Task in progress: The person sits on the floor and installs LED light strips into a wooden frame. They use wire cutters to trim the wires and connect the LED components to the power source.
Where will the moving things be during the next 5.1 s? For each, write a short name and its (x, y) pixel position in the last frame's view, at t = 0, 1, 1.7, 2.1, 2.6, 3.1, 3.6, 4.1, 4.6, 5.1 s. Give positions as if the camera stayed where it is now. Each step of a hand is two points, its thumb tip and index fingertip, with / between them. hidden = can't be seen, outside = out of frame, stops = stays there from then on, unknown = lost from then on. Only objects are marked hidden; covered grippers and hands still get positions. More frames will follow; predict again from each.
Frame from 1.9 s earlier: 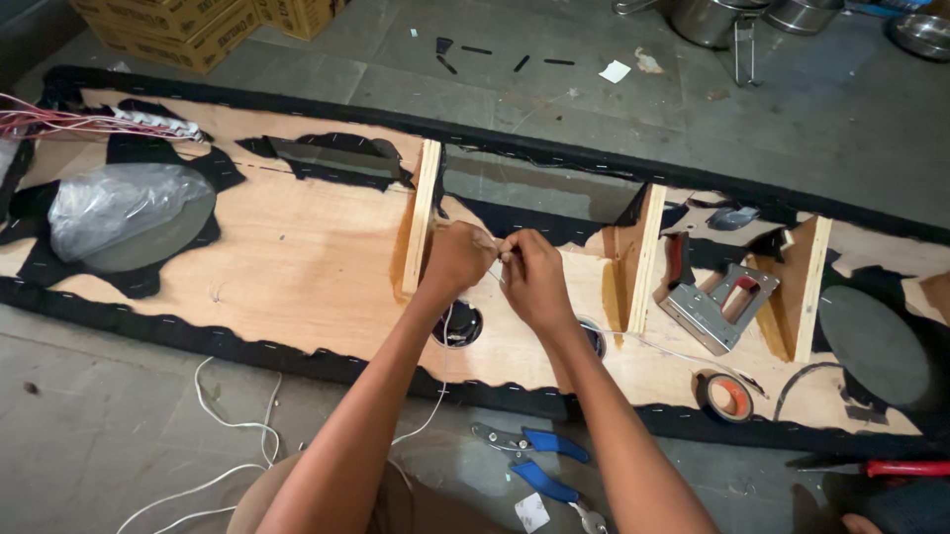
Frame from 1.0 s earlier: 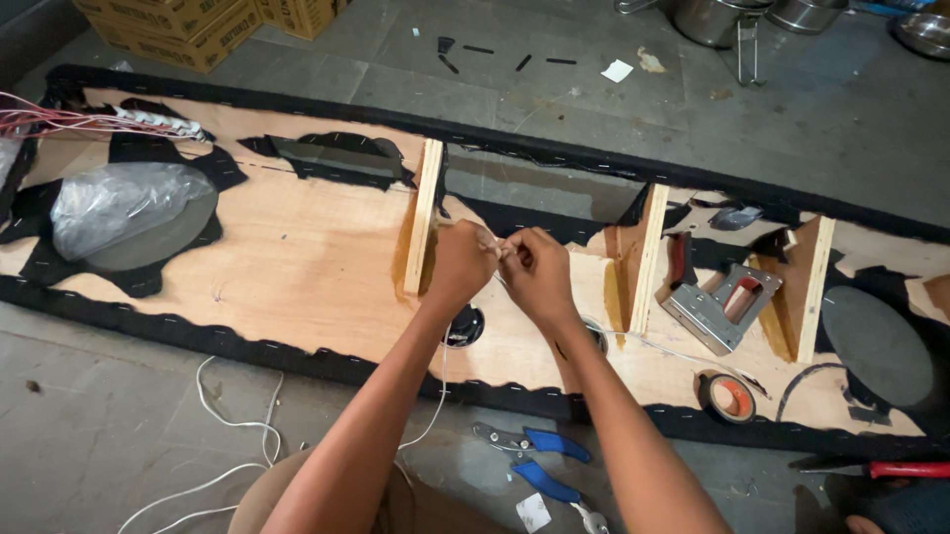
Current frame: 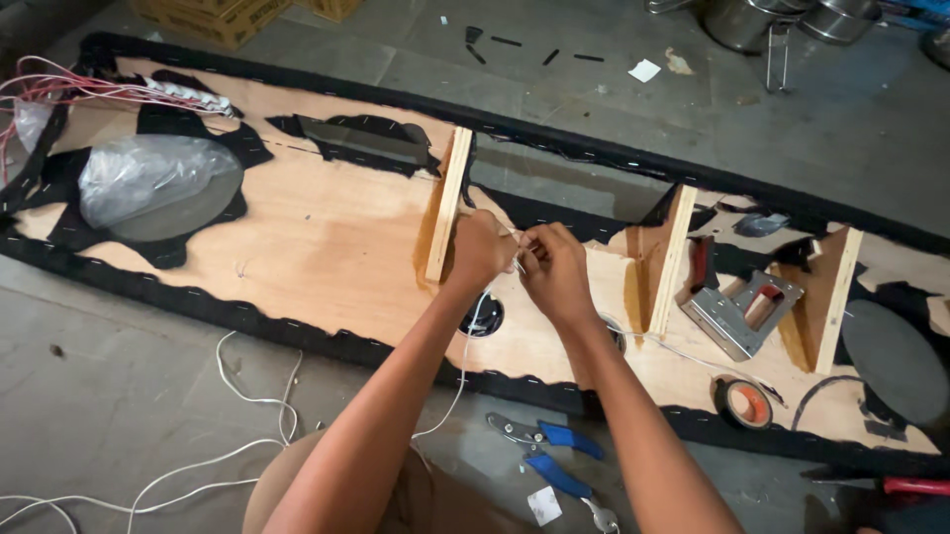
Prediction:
long white wire: (463, 374) (460, 372) (463, 373) (462, 372) (457, 374) (456, 372) (460, 374) (445, 373) stops
left hand: (524, 237)/(508, 251) (523, 247)/(504, 242) (524, 244)/(498, 241) (529, 246)/(500, 243) (515, 251)/(505, 247) (521, 244)/(506, 249) (530, 246)/(513, 255) (514, 246)/(506, 218) (510, 228)/(505, 227) (519, 243)/(523, 241)
right hand: (522, 252)/(524, 244) (518, 268)/(530, 243) (527, 248)/(533, 245) (526, 252)/(527, 249) (528, 246)/(524, 242) (525, 255)/(527, 250) (525, 256)/(524, 246) (516, 266)/(523, 254) (541, 239)/(534, 235) (565, 266)/(558, 256)

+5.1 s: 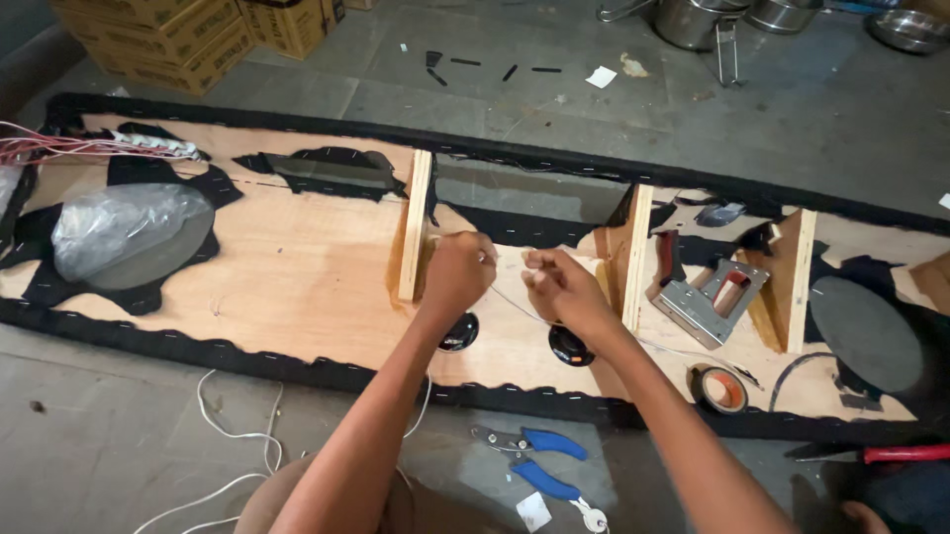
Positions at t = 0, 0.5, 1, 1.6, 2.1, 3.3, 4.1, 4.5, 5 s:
long white wire: (429, 386) (443, 387) (445, 387) (457, 389) (463, 380) (470, 388) stops
left hand: (489, 257)/(493, 255) (482, 269)/(481, 279) (494, 278)/(494, 270) (502, 268)/(500, 264) (508, 255)/(500, 254) (500, 271)/(496, 255) (511, 259)/(504, 254) (506, 261)/(504, 258) (500, 261)/(501, 258)
right hand: (536, 275)/(529, 265) (539, 324)/(533, 297) (519, 342)/(510, 316) (531, 294)/(524, 285) (528, 270)/(528, 249) (509, 266)/(508, 268) (510, 268)/(519, 262) (513, 264)/(517, 261) (512, 263)/(522, 253)

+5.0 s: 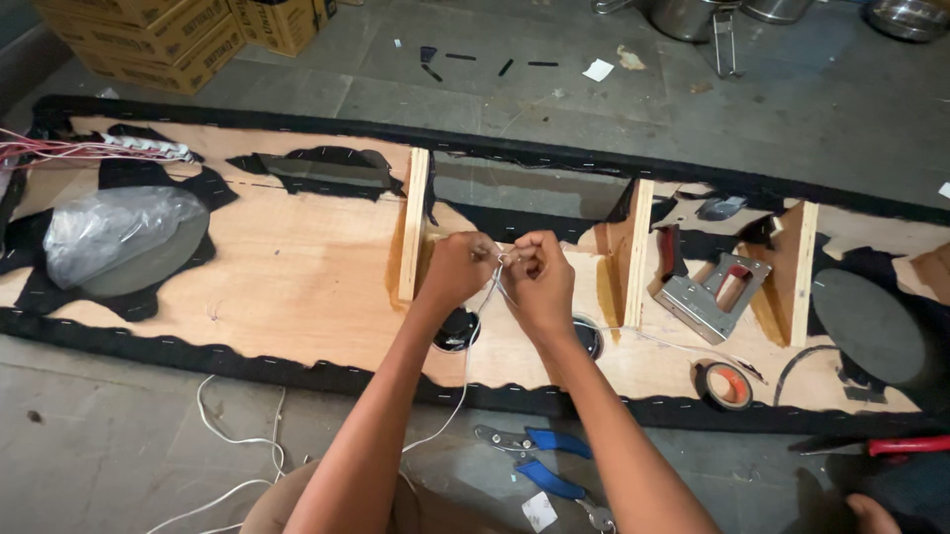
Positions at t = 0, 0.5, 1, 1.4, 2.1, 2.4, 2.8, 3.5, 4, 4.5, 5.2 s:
right hand: (507, 257)/(517, 246) (501, 267)/(513, 249) (501, 264)/(513, 250) (506, 264)/(503, 259) (512, 261)/(522, 244) (509, 255)/(520, 222) (530, 243)/(534, 230) (507, 261)/(509, 259) (512, 264)/(517, 243) (499, 258)/(509, 236) (519, 254)/(517, 257)

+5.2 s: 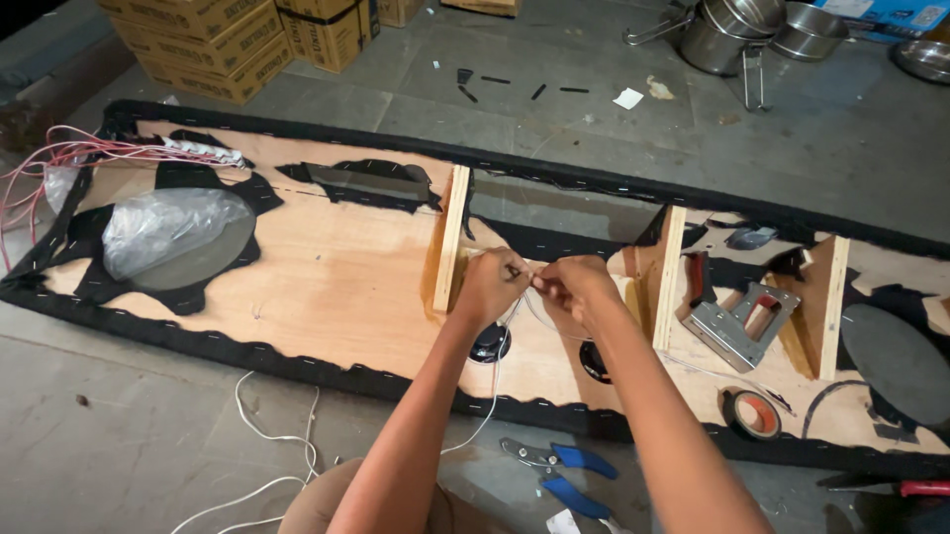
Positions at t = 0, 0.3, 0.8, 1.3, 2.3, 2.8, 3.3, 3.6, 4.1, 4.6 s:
short thin white wire: (641, 352) (612, 343) (652, 351) (635, 357) stops
left hand: (528, 275)/(523, 273) (526, 278)/(527, 276) (533, 275)/(534, 275) (533, 280)/(531, 273) (535, 294)/(531, 283) (537, 279)/(526, 264) stops
right hand: (545, 274)/(543, 276) (545, 276)/(553, 258) (552, 260)/(569, 232) (548, 276)/(564, 247) (561, 269)/(579, 258) (548, 283)/(557, 265) (545, 284)/(562, 253) (554, 280)/(563, 247) (561, 272)/(576, 249) (542, 280)/(551, 265)

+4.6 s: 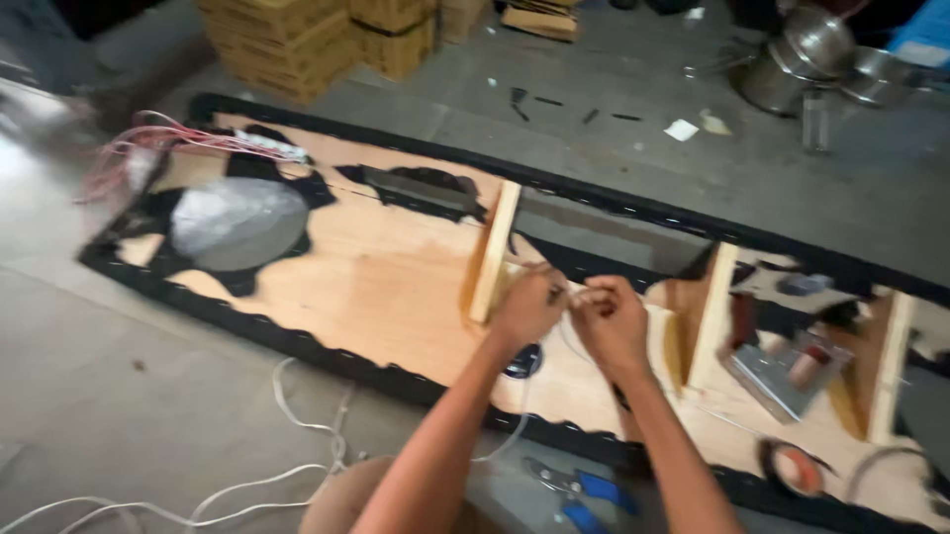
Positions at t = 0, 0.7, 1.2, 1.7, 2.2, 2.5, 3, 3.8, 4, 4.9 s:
right hand: (579, 300)/(589, 287) (584, 300)/(593, 288) (594, 303)/(601, 286) (597, 300)/(603, 284) (594, 299)/(603, 283) (585, 304)/(597, 287) (580, 305)/(603, 286) (585, 304)/(609, 293) (587, 304)/(608, 294) (584, 310)/(605, 310)

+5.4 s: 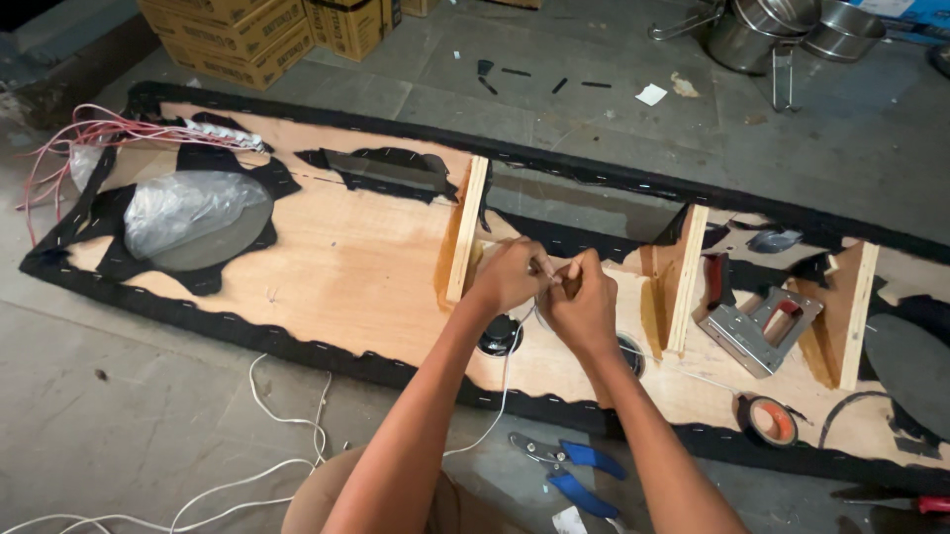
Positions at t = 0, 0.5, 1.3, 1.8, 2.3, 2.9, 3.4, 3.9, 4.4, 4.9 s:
left hand: (549, 278)/(544, 274) (543, 275)/(538, 271) (540, 267)/(534, 269) (536, 265)/(531, 262) (534, 266)/(536, 265) (534, 270)/(532, 261) (530, 268)/(532, 272) (533, 273)/(536, 276) (530, 272)/(521, 260) (533, 276)/(518, 255)
right hand: (554, 280)/(574, 278) (559, 277)/(578, 272) (553, 274)/(560, 265) (539, 273)/(542, 267) (537, 272)/(545, 270) (538, 280)/(547, 272) (534, 280)/(548, 273) (532, 284)/(547, 274) (532, 276)/(535, 267) (536, 274)/(532, 268)

